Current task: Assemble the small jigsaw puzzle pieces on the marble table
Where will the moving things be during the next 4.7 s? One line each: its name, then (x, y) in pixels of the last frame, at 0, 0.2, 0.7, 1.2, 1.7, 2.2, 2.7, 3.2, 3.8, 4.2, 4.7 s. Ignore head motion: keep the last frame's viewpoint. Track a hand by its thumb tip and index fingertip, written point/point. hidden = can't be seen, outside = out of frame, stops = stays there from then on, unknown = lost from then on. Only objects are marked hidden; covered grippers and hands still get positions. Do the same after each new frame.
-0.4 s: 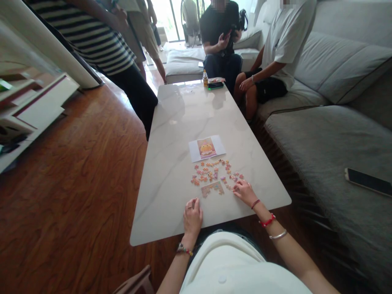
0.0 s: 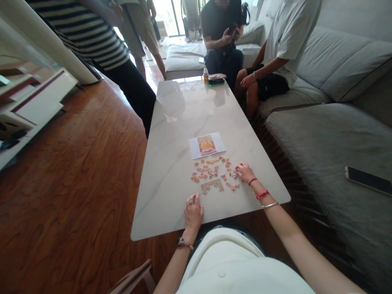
small pink-orange jigsaw piece: (236, 171) (235, 170) (222, 192) (222, 192) (219, 194) (223, 193) (221, 191) (221, 191) (225, 191) (241, 168) (238, 168)
left hand: (199, 205)/(199, 194) (200, 205)/(200, 195) (216, 203)/(221, 195) (219, 195)/(221, 193) (218, 200)/(220, 193) (219, 198)/(222, 190) (217, 199)/(221, 190) (216, 200)/(221, 192) (216, 200)/(221, 192) (205, 203)/(208, 192) (201, 202)/(200, 192)
right hand: (237, 172)/(236, 170) (236, 172)/(237, 172) (223, 194)/(225, 196) (225, 194)/(222, 194) (221, 200)/(219, 201) (224, 195)/(225, 192) (222, 196)/(222, 193) (223, 197)/(222, 195) (226, 195)/(225, 193) (242, 170)/(241, 166) (238, 169)/(237, 167)

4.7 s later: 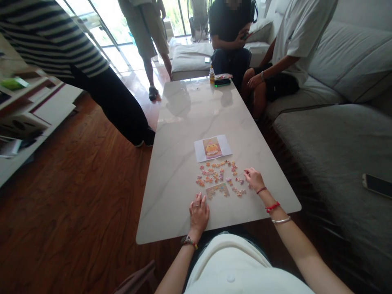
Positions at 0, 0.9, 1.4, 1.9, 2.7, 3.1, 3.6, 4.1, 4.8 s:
small pink jigsaw piece: hidden (234, 168) (233, 168) (227, 195) (231, 204) stops
left hand: (206, 207)/(206, 197) (205, 207)/(206, 197) (206, 207)/(205, 197) (206, 207)/(203, 197) (201, 203)/(204, 199) (214, 206)/(217, 197) (221, 201)/(220, 190) (215, 205)/(215, 193) (209, 189)/(206, 179)
right hand: (245, 174)/(243, 172) (239, 172)/(238, 172) (233, 171)/(233, 169) (228, 198)/(227, 198) (231, 206)/(231, 206) (237, 168)/(233, 166) (236, 170)/(235, 170) (237, 171)/(235, 171) (240, 174)/(239, 174)

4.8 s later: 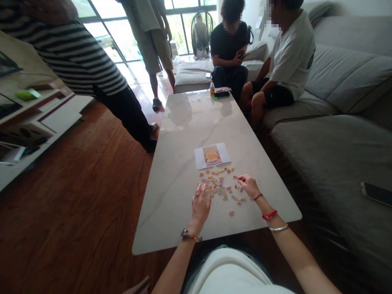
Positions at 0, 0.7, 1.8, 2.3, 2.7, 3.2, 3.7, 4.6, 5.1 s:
small pink jigsaw piece: (232, 212) (232, 212) (232, 212) (232, 208) (228, 201) stops
small orange jigsaw piece: (236, 177) (230, 161) hidden hidden hidden hidden hidden hidden hidden
left hand: (208, 195)/(205, 185) (209, 179)/(205, 170) (202, 213)/(199, 200) (203, 211)/(202, 210) (205, 211)/(205, 209) (209, 187)/(208, 182) (208, 169)/(208, 165) (209, 206)/(210, 201) (220, 210)/(220, 203)
right hand: (239, 180)/(238, 181) (231, 163)/(229, 163) (235, 211)/(233, 205) (234, 211)/(232, 210) (230, 203)/(229, 204) (229, 173)/(228, 174) (227, 161)/(226, 162) (231, 197)/(230, 195) (228, 204)/(228, 203)

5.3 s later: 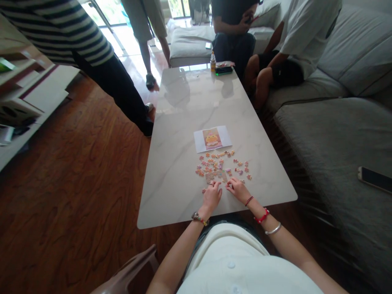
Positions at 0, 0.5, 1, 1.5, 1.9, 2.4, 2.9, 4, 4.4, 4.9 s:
small patterned jigsaw piece: hidden (236, 161) (236, 162) (221, 190) (222, 187) (222, 191) (226, 184) hidden hidden hidden
left hand: (220, 190)/(221, 184) (205, 194)/(204, 191) (203, 193)/(204, 192) (208, 192)/(209, 192) (215, 191)/(215, 192) (217, 194)/(217, 192) (221, 190)/(221, 188) (222, 195)/(221, 193) (228, 197)/(229, 193) (227, 195)/(228, 194)
right hand: (228, 188)/(227, 187) (242, 169)/(240, 168) (236, 163)/(236, 163) (224, 194)/(219, 192) (224, 191)/(220, 189) (224, 195)/(223, 194) (227, 186)/(227, 184) (238, 187)/(237, 184) (244, 184)/(244, 183) (250, 182)/(249, 181)

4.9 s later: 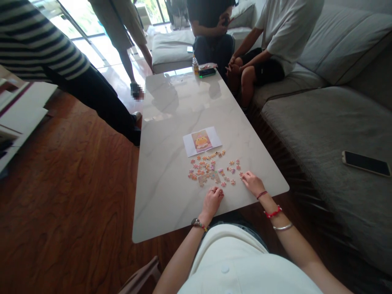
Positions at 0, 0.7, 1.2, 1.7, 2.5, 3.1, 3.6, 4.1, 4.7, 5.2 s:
small orange jigsaw piece: hidden hidden hidden hidden (192, 162) (190, 162) (220, 180) (219, 184) stops
left hand: (221, 196)/(222, 195) (229, 185)/(230, 181) (234, 182)/(235, 178) (211, 153)/(210, 148) (203, 196)/(203, 190) (192, 162)/(191, 160) (218, 183)/(218, 182) (214, 189)/(217, 182) (213, 191)/(217, 183) (213, 194)/(218, 186)
right hand: (243, 180)/(242, 179) (235, 184)/(231, 181) (239, 179)/(234, 176) (225, 144)/(221, 143) (233, 181)/(230, 180) (238, 187)/(234, 185) (224, 188)/(222, 178) (220, 185)/(220, 183) (220, 183)/(220, 185) (220, 185)/(221, 188)

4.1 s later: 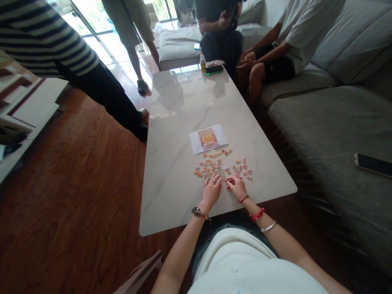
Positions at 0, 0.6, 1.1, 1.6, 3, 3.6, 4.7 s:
left hand: (220, 187)/(223, 179) (219, 188)/(224, 180) (219, 192)/(224, 184) (218, 193)/(222, 185) (202, 148)/(202, 142) (199, 188)/(199, 182) (196, 179)/(196, 181)
right hand: (227, 183)/(226, 181) (226, 181)/(226, 183) (226, 183)/(227, 185) (227, 182)/(227, 182) (222, 137)/(221, 139) (231, 179)/(230, 181) (233, 186)/(232, 187)

